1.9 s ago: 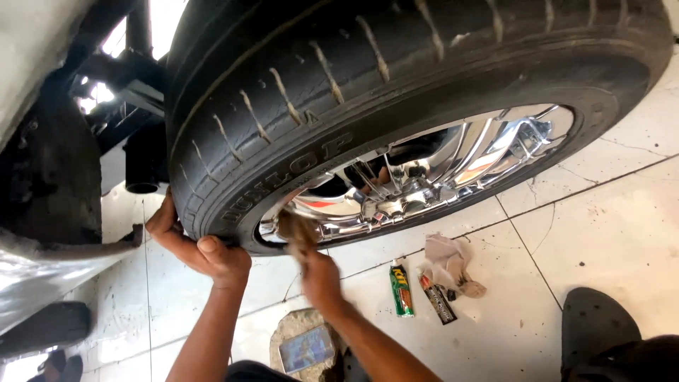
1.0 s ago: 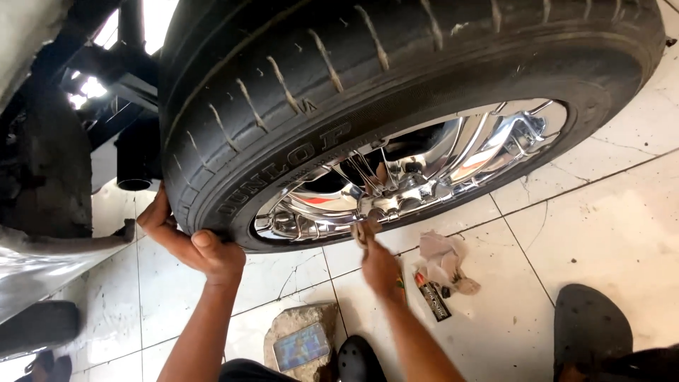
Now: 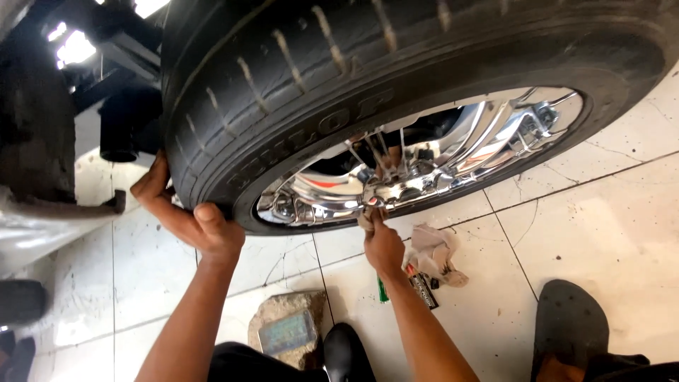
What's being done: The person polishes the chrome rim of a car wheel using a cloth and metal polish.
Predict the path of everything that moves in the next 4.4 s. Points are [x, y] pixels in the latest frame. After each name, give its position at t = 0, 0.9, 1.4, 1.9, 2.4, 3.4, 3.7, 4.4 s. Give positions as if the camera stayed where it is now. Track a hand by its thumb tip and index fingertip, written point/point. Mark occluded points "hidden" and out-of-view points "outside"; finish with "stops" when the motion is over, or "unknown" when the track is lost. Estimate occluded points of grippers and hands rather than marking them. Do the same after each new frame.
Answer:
small beige polishing cloth: [370, 218] [351, 220] [309, 195] [314, 220] [416, 192] [394, 163] [375, 142] [428, 177]
right hand: [367, 226]/[373, 208] [348, 237]/[342, 227] [300, 205]/[288, 194] [320, 242]/[317, 241] [423, 194]/[432, 181] [378, 175]/[385, 152] [352, 153]/[366, 134] [425, 187]/[417, 185]

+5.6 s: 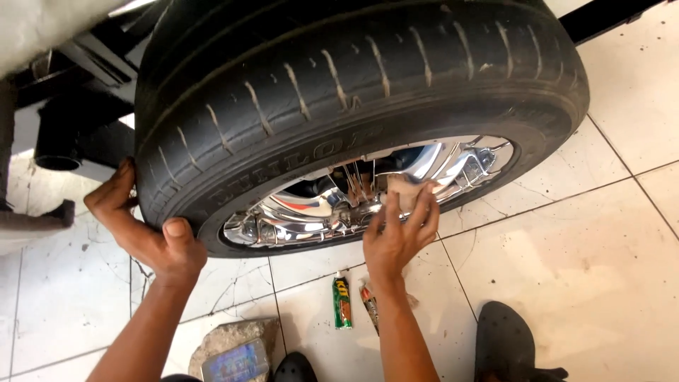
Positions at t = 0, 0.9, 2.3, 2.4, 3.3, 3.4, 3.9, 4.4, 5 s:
small beige polishing cloth: [406, 191] [428, 197] [462, 177] [422, 204] [467, 162] [467, 162] [449, 200] [451, 194] [455, 193]
left hand: [175, 226]/[133, 173] [176, 229]/[131, 174] [181, 234]/[118, 172] [185, 234]/[122, 170] [176, 231]/[127, 171] [178, 231]/[128, 172] [178, 233]/[122, 171] [182, 236]/[131, 180] [179, 233]/[125, 175]
right hand: [386, 213]/[390, 190] [407, 202]/[435, 180] [451, 179]/[456, 167] [421, 197]/[429, 185] [462, 183]/[473, 152] [464, 183]/[471, 152] [452, 189]/[466, 171] [458, 188]/[467, 174] [448, 198]/[466, 172]

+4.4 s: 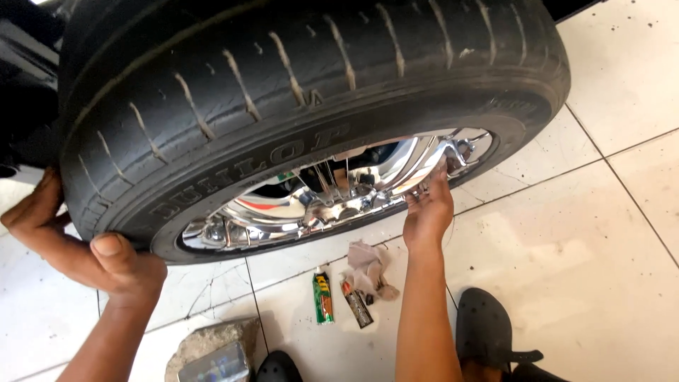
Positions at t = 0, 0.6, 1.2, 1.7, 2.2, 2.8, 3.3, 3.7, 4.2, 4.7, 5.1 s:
small beige polishing cloth: [426, 185] [430, 183] [424, 186] [340, 214] [401, 194] [413, 191] [420, 183] [423, 186] [392, 209] [391, 203] [392, 203]
left hand: [123, 253]/[58, 189] [119, 249]/[51, 183] [121, 249]/[52, 186] [114, 253]/[50, 183] [114, 247]/[54, 177] [105, 249]/[58, 184] [108, 245]/[59, 181] [113, 244]/[66, 180] [115, 249]/[59, 183] [111, 251]/[44, 180] [115, 250]/[46, 179]
right hand: [433, 178]/[441, 163] [424, 189]/[440, 161] [416, 187]/[433, 167] [334, 230]/[333, 223] [388, 187]/[393, 170] [397, 197]/[425, 178] [445, 166]/[429, 165] [437, 180]/[424, 171] [385, 208]/[392, 191] stops

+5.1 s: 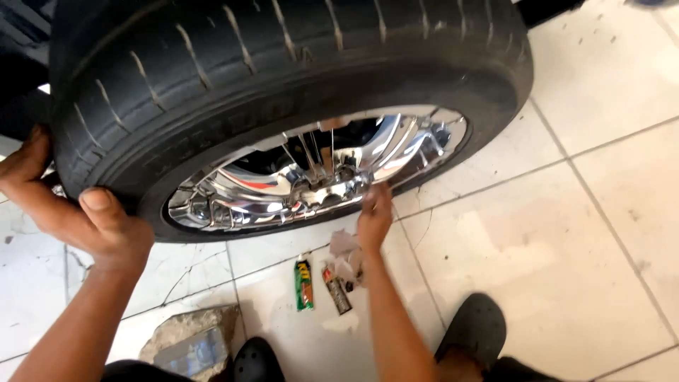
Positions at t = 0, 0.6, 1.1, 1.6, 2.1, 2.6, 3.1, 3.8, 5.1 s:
small beige polishing cloth: [376, 195] [374, 199] [350, 213] [326, 217] [323, 218] [296, 226] [233, 230] [368, 205] [371, 202]
left hand: [108, 208]/[40, 138] [106, 203]/[51, 142] [100, 201]/[53, 139] [90, 198]/[46, 139] [100, 188]/[56, 141] [98, 192]/[46, 136] [99, 186]/[50, 137] [99, 192]/[55, 137] [95, 201]/[47, 138]
right hand: [369, 194]/[372, 185] [373, 190]/[368, 193] [351, 214]/[362, 199] [328, 230]/[319, 215] [322, 228]/[318, 207] [296, 227]/[289, 207] [228, 247]/[241, 215] [374, 208]/[369, 202] [365, 201]/[369, 197]

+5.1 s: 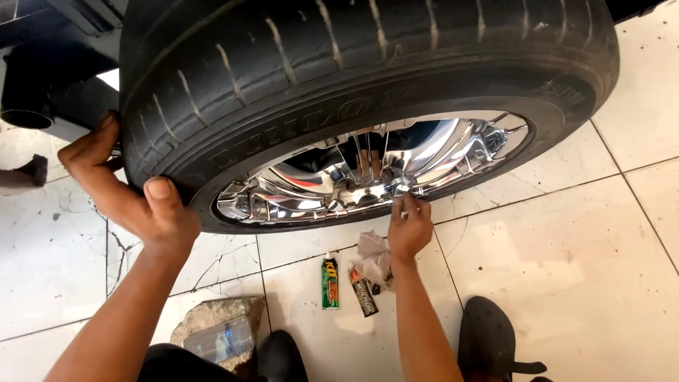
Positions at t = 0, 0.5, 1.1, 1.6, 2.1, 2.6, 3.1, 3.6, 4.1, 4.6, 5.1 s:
small beige polishing cloth: [405, 203] [398, 203] [446, 181] [359, 212] [267, 218] [262, 209] [258, 213] [246, 223] [266, 210] [278, 200] hidden
left hand: [158, 190]/[113, 125] [159, 187]/[116, 125] [159, 193]/[114, 131] [159, 184]/[117, 124] [163, 179]/[121, 125] [160, 176]/[113, 120] [161, 177]/[113, 120] [162, 171]/[116, 121] [186, 159]/[121, 118] [208, 151]/[141, 115] [215, 151]/[148, 114]
right hand: [400, 201]/[404, 197] [391, 206]/[394, 196] [443, 175]/[449, 168] [359, 213]/[360, 205] [264, 229]/[261, 215] [265, 216]/[260, 197] [244, 220]/[243, 206] [240, 219]/[255, 223] [263, 216]/[272, 197] [263, 192]/[273, 185] [274, 181]/[283, 179]

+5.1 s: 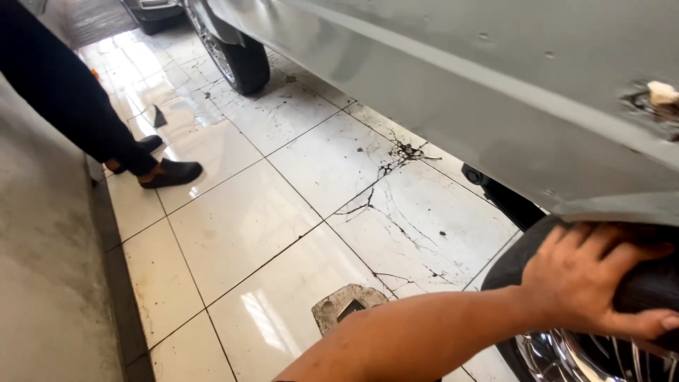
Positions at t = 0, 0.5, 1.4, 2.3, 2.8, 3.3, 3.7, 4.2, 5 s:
left hand: [672, 328]/[648, 255] [661, 325]/[635, 253] [675, 328]/[663, 254] [658, 315]/[642, 245] [656, 313]/[632, 249] [660, 315]/[629, 246] [659, 316]/[633, 244] [656, 317]/[625, 251] [661, 320]/[632, 254]
right hand: [546, 317]/[554, 324] [566, 248]/[578, 249] outside outside outside outside outside outside outside

